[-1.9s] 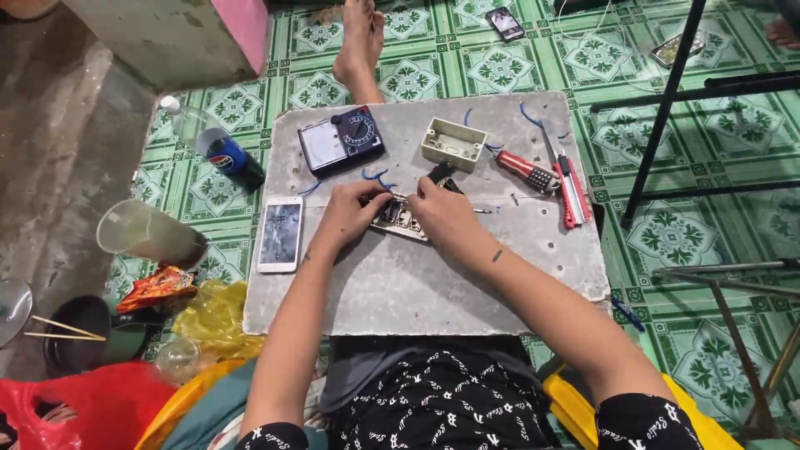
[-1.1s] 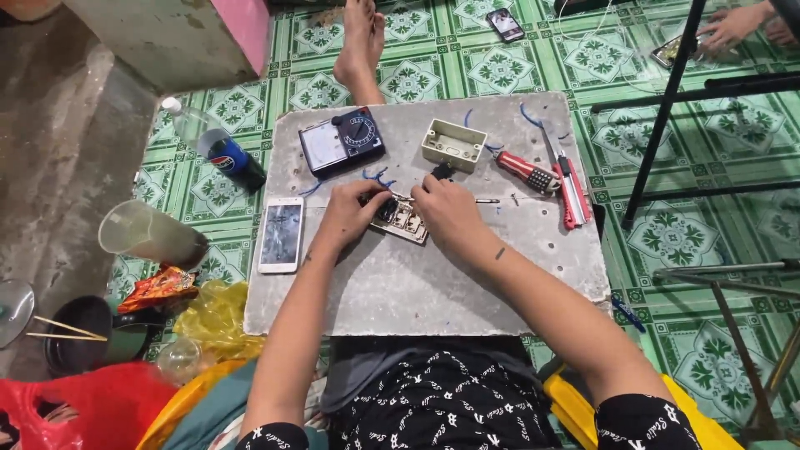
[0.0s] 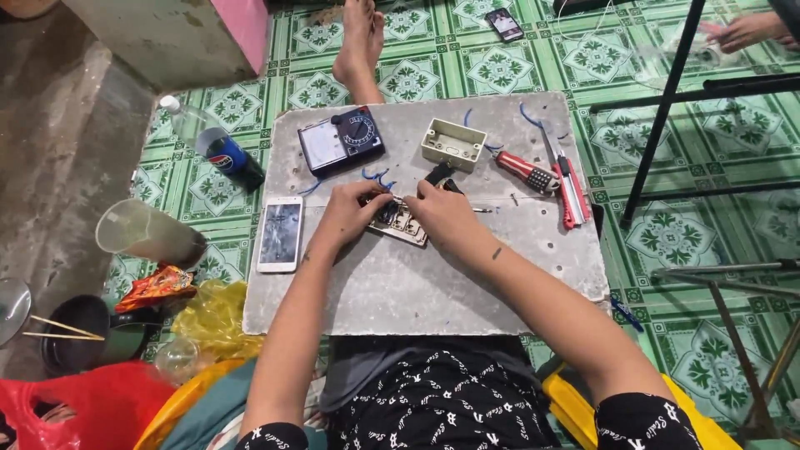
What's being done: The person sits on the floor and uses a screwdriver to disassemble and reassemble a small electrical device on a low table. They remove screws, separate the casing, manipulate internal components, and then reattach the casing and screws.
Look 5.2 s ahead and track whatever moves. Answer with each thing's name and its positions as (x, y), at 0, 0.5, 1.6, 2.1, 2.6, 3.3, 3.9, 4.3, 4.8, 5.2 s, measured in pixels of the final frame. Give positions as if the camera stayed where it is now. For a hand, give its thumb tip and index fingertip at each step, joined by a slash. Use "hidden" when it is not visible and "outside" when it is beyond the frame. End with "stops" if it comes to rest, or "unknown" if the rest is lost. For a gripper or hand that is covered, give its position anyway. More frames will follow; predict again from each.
left hand: (388, 199)/(386, 197) (389, 199)/(387, 197) (380, 183)/(380, 183) (394, 215)/(394, 200) (388, 226)/(391, 200) (389, 226)/(392, 199) (391, 228)/(395, 200) stops

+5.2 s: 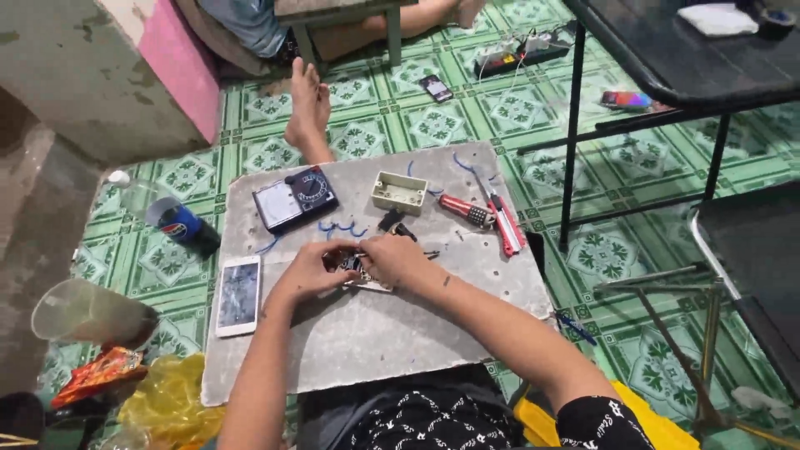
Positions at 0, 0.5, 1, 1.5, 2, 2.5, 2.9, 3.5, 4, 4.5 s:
thin tester screwdriver: (405, 256) (407, 254) (408, 249) (408, 247) (409, 247) (426, 238) (409, 238) (375, 239) (371, 240) (365, 245)
left hand: (353, 276)/(357, 245) (358, 275)/(361, 244) (359, 274)/(361, 241) (361, 271)/(364, 238) (360, 270)/(366, 239) (356, 268)/(360, 237) (362, 275)/(361, 244) (370, 281)/(369, 261) (368, 278)/(370, 266) (370, 280)/(372, 269)
right hand: (367, 260)/(369, 252) (369, 260)/(373, 252) (370, 257)/(369, 247) (372, 251)/(372, 244) (373, 250)/(375, 244) (387, 250)/(390, 234) (385, 228)/(379, 228) (369, 229)/(359, 241) (370, 229)/(360, 239) (354, 250)/(367, 253)

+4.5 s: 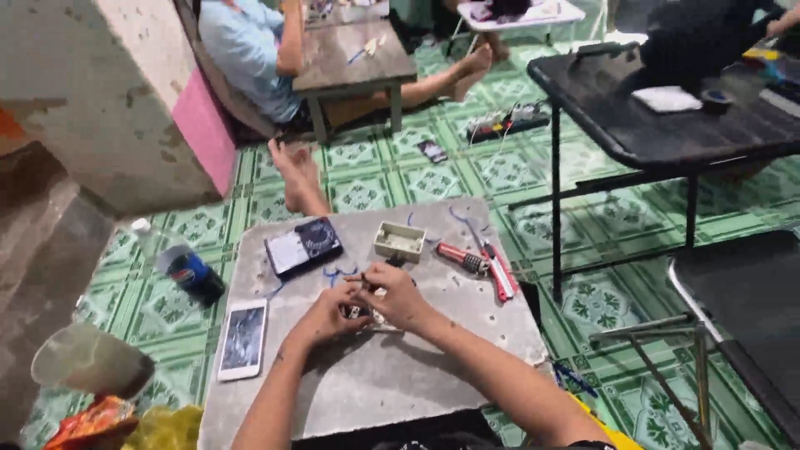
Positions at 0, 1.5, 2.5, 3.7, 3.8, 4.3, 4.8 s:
thin tester screwdriver: (366, 286) (362, 291) (361, 286) (370, 282) (370, 279) (396, 313) (417, 285)
left hand: (370, 323)/(372, 311) (368, 321)/(365, 316) (365, 325)/(354, 310) (368, 324)/(366, 308) (369, 324)/(369, 309) (370, 323)/(372, 312) (364, 321)/(373, 297)
right hand: (356, 291)/(368, 294) (354, 303)/(363, 297) (360, 298)/(353, 298) (370, 298)/(363, 287) (371, 297)/(360, 282) (395, 273)/(381, 271) (397, 262)/(387, 257)

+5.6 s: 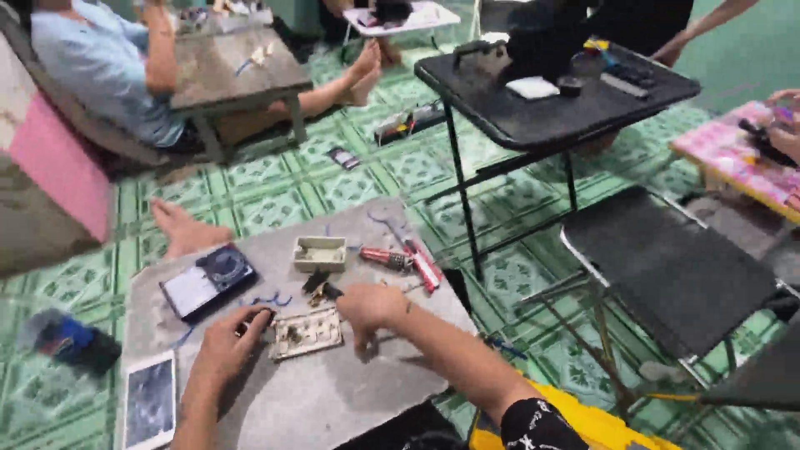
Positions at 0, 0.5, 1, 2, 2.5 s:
cream socket faceplate: (306, 334) (306, 334) (306, 334) (308, 332) (288, 331)
thin tester screwdriver: hidden hidden (363, 326) (388, 301) (374, 305)
small black socket module: (264, 316) (251, 311) (246, 310) (271, 309) (271, 309)
left hand: (265, 318)/(270, 313) (238, 309)/(244, 310) (232, 305)/(243, 314) (296, 350)/(291, 336) (271, 340)/(263, 336)
right hand: (370, 358)/(370, 344) (380, 373)/(377, 346) (377, 354)/(377, 335) (364, 316)/(366, 311) (345, 325)/(346, 321)

